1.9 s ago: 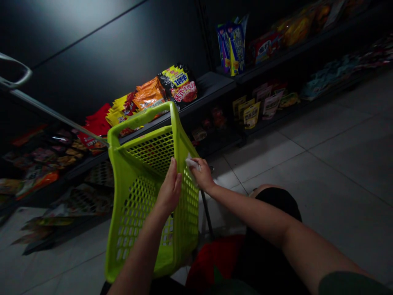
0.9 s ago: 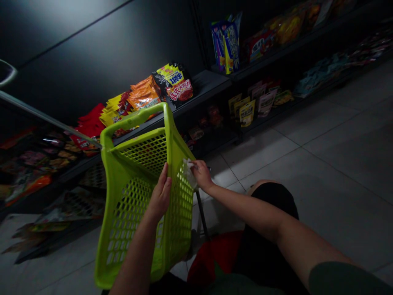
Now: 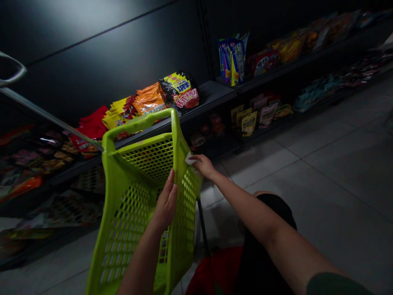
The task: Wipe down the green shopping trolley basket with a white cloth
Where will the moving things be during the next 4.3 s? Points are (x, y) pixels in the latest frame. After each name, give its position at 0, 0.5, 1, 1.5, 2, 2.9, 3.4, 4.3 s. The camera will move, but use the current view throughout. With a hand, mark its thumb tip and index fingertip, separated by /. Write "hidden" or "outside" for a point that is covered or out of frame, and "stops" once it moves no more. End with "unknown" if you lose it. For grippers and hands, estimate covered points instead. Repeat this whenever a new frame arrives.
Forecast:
green shopping trolley: (149, 199) (148, 200) (148, 196) (148, 197) (149, 195) (151, 192) stops
white cloth: (190, 160) (194, 166) (194, 170) (192, 179) (193, 184) (186, 247) (187, 247) (196, 187)
right hand: (194, 163)/(189, 159) (194, 175)/(192, 169) (194, 180)/(192, 174) (194, 184)/(192, 179) (194, 192)/(192, 187) (187, 245)/(185, 236) (188, 242)/(184, 232) (196, 185)/(195, 179)

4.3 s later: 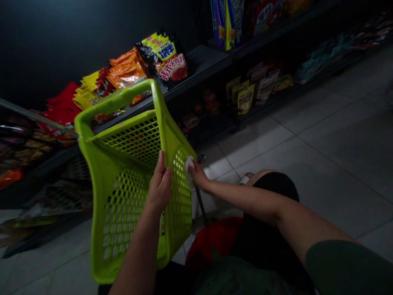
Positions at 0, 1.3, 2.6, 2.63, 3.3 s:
green shopping trolley: (136, 175) (135, 174) (135, 183) (135, 183) (137, 188)
white cloth: (190, 169) (188, 241) (184, 144) (186, 145) (171, 123)
left hand: (170, 167)/(162, 150) (170, 165)/(163, 148) (171, 177)/(163, 159) (171, 177)/(164, 159) (175, 179)/(167, 159)
right hand: (190, 167)/(189, 161) (190, 243)/(185, 235) (187, 148)/(182, 144) (188, 148)/(183, 144) (181, 136)/(175, 125)

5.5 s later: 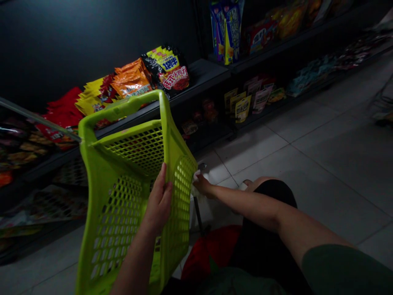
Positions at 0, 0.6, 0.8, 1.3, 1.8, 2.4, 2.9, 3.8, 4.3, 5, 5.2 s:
green shopping trolley: (135, 188) (137, 194) (141, 191) (142, 196) (146, 199) (147, 194) (148, 198) (138, 204) (148, 201) (134, 204) (127, 204)
white cloth: hidden (180, 169) (180, 150) (200, 146) (213, 162) (216, 164) (212, 157) (197, 130) (203, 142) (189, 159) (157, 200)
left hand: (172, 181)/(165, 163) (173, 182)/(167, 164) (175, 185)/(171, 167) (179, 194)/(178, 173) (181, 200)/(181, 178) (180, 201)/(181, 179) (178, 207)/(180, 183) (179, 216)/(185, 191) (167, 219)/(175, 198) (133, 233)/(141, 221) (124, 230)/(135, 218)

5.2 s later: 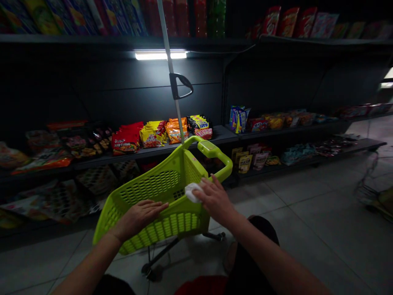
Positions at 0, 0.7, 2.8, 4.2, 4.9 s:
white cloth: (193, 192) (221, 192) (193, 231) (201, 158) (191, 164)
left hand: (157, 213)/(168, 206) (174, 197)/(176, 198) (174, 204)/(175, 202) (184, 189)/(186, 198) (180, 195)/(181, 207)
right hand: (207, 194)/(197, 188) (216, 198)/(220, 187) (194, 215)/(194, 212) (211, 163)/(202, 158) (190, 162)/(194, 164)

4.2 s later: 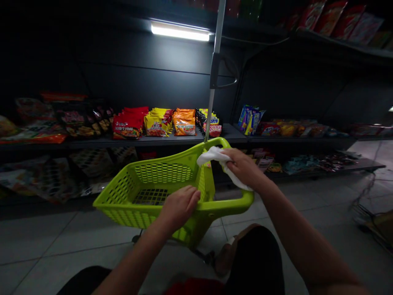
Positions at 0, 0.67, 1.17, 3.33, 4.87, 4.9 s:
green shopping trolley: (172, 190) (171, 190) (171, 190) (171, 190) (163, 196) (164, 196)
white cloth: (218, 159) (203, 163) hidden (228, 237) (206, 189) (207, 187)
left hand: (195, 192)/(194, 201) (189, 197)/(187, 210) (190, 197)/(187, 211) (182, 195)/(178, 208) (171, 208)/(164, 222) (172, 208)/(165, 221)
right hand: (229, 166)/(219, 158) (202, 160)/(207, 163) unknown

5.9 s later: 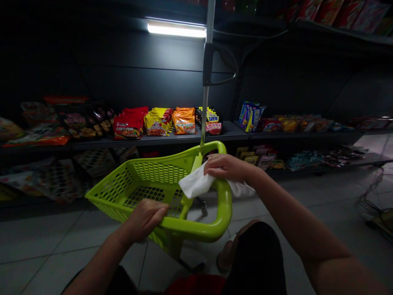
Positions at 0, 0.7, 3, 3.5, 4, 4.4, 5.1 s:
green shopping trolley: (161, 193) (159, 201) (158, 212) (155, 243) (155, 250) (155, 242) (157, 229)
white cloth: (206, 175) (208, 162) (204, 170) (202, 205) (199, 250) (185, 265) (211, 230)
left hand: (167, 208)/(160, 222) (195, 291)/(189, 273) (90, 261)/(113, 263) (174, 241)/(181, 203) (181, 246)/(186, 209) (179, 242)/(187, 208) (187, 261)/(188, 207)

